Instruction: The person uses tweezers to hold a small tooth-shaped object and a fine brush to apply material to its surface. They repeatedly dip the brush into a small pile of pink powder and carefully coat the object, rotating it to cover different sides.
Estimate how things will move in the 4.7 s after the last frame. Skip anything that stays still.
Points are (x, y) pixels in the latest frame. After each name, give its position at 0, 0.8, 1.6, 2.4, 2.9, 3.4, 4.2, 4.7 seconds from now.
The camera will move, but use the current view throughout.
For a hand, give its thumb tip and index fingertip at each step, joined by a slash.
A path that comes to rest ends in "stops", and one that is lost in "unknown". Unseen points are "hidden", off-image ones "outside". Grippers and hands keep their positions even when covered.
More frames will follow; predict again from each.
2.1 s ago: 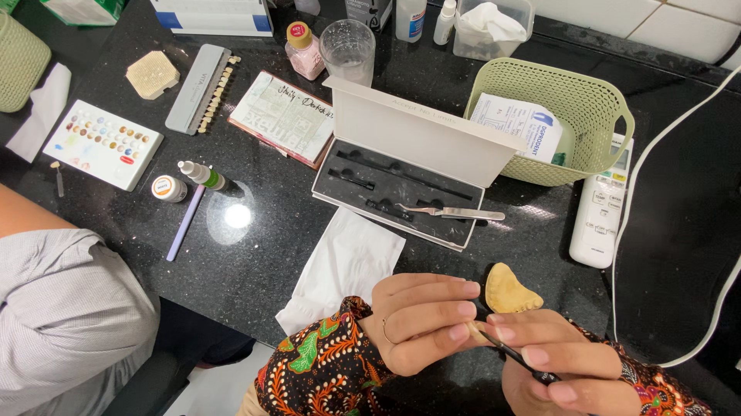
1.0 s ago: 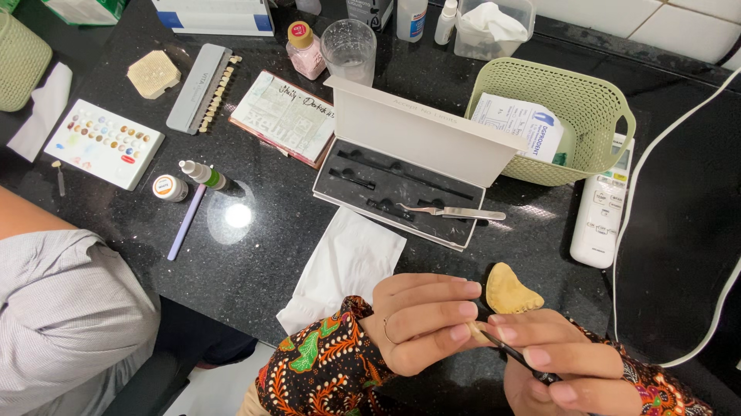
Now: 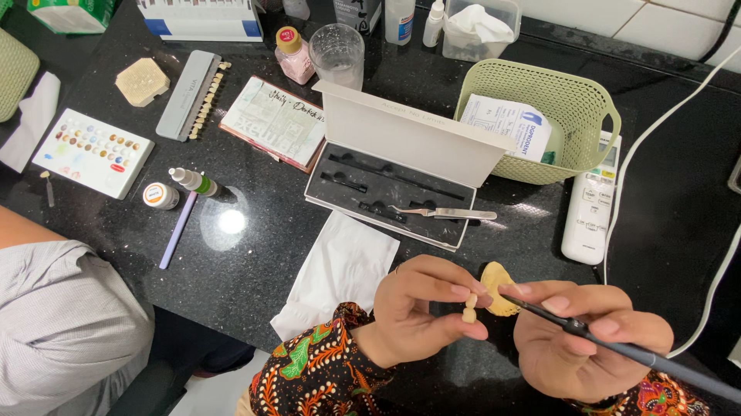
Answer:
fine brush with dark blue-grey handle: (619, 348) (626, 363) (640, 365) (562, 316) (557, 302) (556, 307) (602, 306) (642, 299)
small ivory dental bridge: (470, 309) (478, 331) (479, 323) (474, 315) (475, 317) (473, 319) (467, 313) (486, 325)
left hand: (479, 335)/(459, 291) (485, 356)/(472, 313) (483, 344)/(468, 304) (486, 331)/(450, 297) (486, 329)/(452, 300) (486, 333)/(449, 303) (471, 335)/(454, 285) (485, 350)/(474, 297)
right hand: (579, 333)/(601, 315) (586, 355)/(591, 335) (613, 364)/(609, 338) (569, 318)/(541, 314) (561, 306)/(539, 304) (559, 309)/(538, 306) (595, 312)/(579, 295) (606, 321)/(599, 309)

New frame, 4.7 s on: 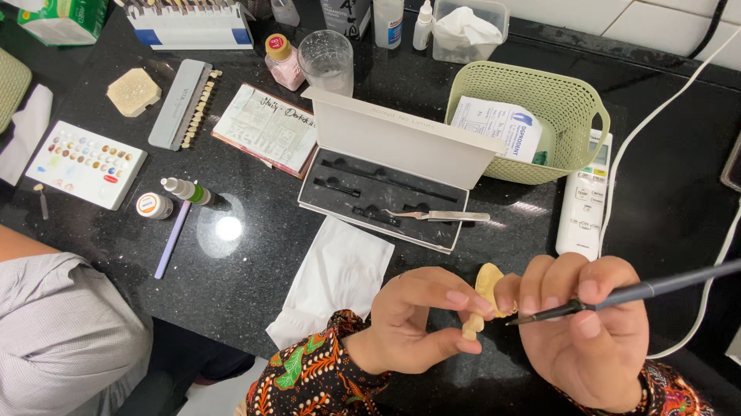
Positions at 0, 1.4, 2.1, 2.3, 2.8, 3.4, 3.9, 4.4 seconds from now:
fine brush with dark blue-grey handle: (623, 295) (634, 356) stops
small ivory dental bridge: (472, 326) (483, 339) stops
left hand: (473, 351)/(460, 298) (488, 358)/(471, 318) stops
right hand: (589, 318)/(582, 306) (577, 353)/(592, 341) stops

